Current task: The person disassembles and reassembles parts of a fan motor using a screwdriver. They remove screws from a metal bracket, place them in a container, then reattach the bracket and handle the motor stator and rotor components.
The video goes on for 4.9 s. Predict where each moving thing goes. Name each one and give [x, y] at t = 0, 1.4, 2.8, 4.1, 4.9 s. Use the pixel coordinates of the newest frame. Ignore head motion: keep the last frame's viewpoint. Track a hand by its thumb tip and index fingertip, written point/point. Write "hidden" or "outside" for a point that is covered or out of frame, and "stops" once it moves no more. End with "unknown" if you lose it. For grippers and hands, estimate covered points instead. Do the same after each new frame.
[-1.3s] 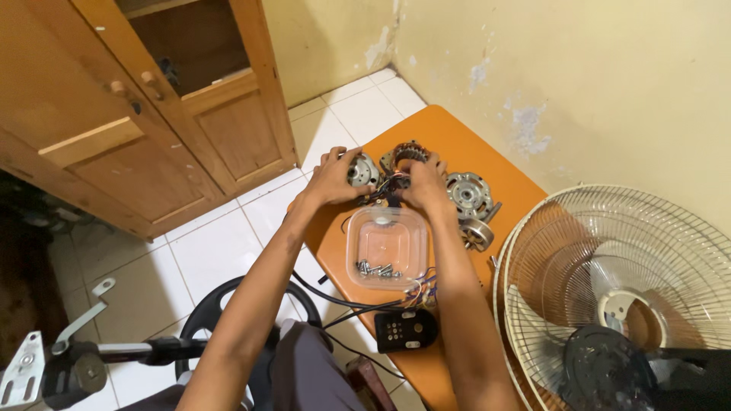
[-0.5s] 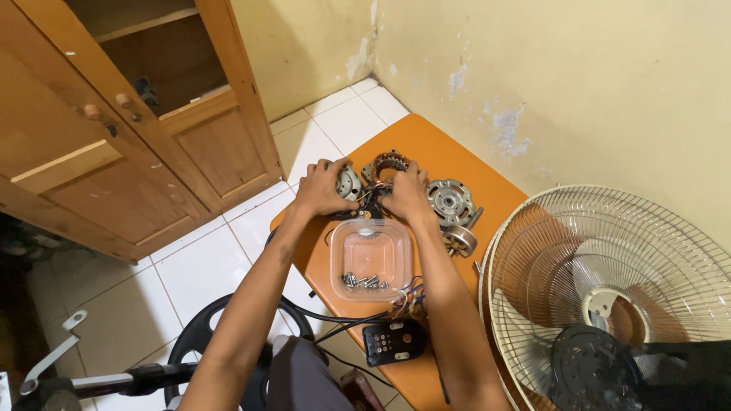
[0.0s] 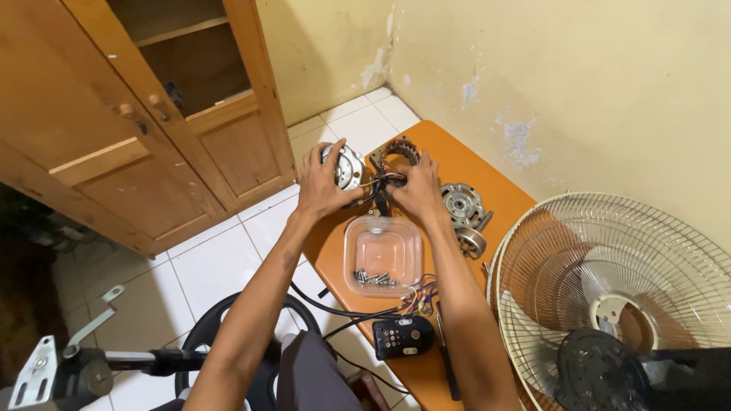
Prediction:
copper-wound motor stator: [397, 156] [283, 194] [18, 385] outside outside
round metal motor end cover: [345, 168] [208, 258] outside outside outside
small round oscillation motor: hidden [262, 334] [262, 334] [194, 393] [218, 355]
left hand: [360, 193]/[342, 141] [248, 271]/[170, 211] outside outside outside
right hand: [390, 189]/[396, 172] [286, 243]/[282, 215] outside [166, 409]/[159, 388] [186, 345]/[184, 368]

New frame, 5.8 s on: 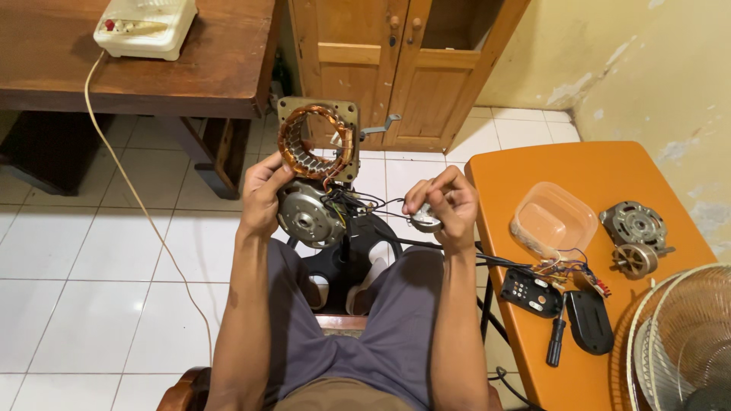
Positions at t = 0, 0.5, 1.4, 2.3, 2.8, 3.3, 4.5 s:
copper-wound motor stator: [318, 140] [306, 134] [316, 165] [328, 197] [326, 151] [314, 128] [310, 120]
round metal motor end cover: [310, 213] [307, 213] [311, 238] [319, 271] [318, 232] [323, 213] [327, 204]
small round oscillation motor: [426, 218] [424, 200] [409, 196] [380, 211] [414, 195] [415, 208] [409, 220]
left hand: [292, 164]/[305, 147] [282, 162]/[299, 148] [294, 184]/[309, 186] [313, 207]/[329, 190] [302, 177]/[319, 177] [295, 164]/[313, 152] [294, 156]/[306, 142]
right hand: [438, 193]/[433, 195] [439, 195]/[428, 184] [412, 217]/[410, 168] [368, 235]/[384, 194] [410, 209]/[421, 178] [409, 230]/[428, 192] [409, 239]/[414, 195]

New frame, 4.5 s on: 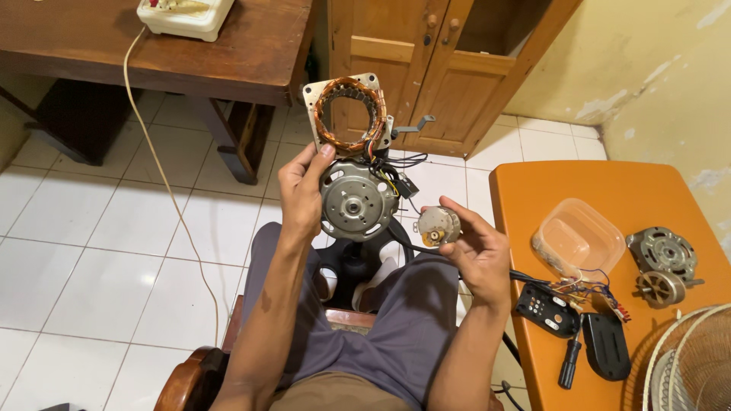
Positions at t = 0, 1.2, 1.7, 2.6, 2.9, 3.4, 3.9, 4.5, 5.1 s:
copper-wound motor stator: [347, 114] [362, 118] [360, 117] [361, 117] [359, 116] [360, 119] [360, 118] [363, 119] [356, 116]
small round oscillation motor: [437, 226] [414, 222] [410, 216] [394, 223] [396, 226] [401, 222] [409, 221] [387, 223] [413, 221]
left hand: [327, 149]/[340, 136] [345, 153]/[348, 133] [342, 152]/[349, 136] [343, 151]/[348, 134] [342, 151]/[347, 133] [343, 152]/[346, 134] [343, 151]/[347, 133] [345, 151]/[349, 135] [337, 148]/[344, 134]
right hand: [437, 245]/[445, 201] [407, 239]/[417, 208] [405, 235]/[415, 204] [399, 241]/[404, 201] [416, 228]/[407, 202] [419, 227]/[412, 203] [413, 239]/[421, 218] [375, 241]/[393, 212] [410, 243]/[418, 210]

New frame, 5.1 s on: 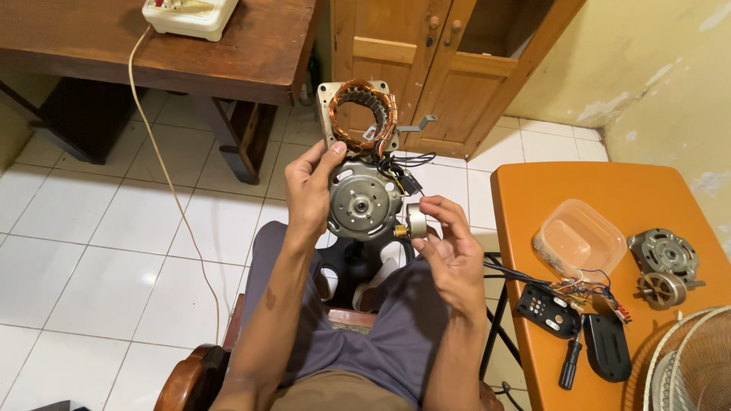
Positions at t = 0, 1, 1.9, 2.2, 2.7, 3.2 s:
small round oscillation motor: [415, 220] [419, 217] [395, 234] [418, 229] [410, 227] [411, 223]
right hand: [412, 242]/[420, 209] [411, 234]/[434, 203] [384, 248]/[404, 219] [407, 241]/[429, 216] [399, 240]/[424, 216] [400, 237]/[426, 213]

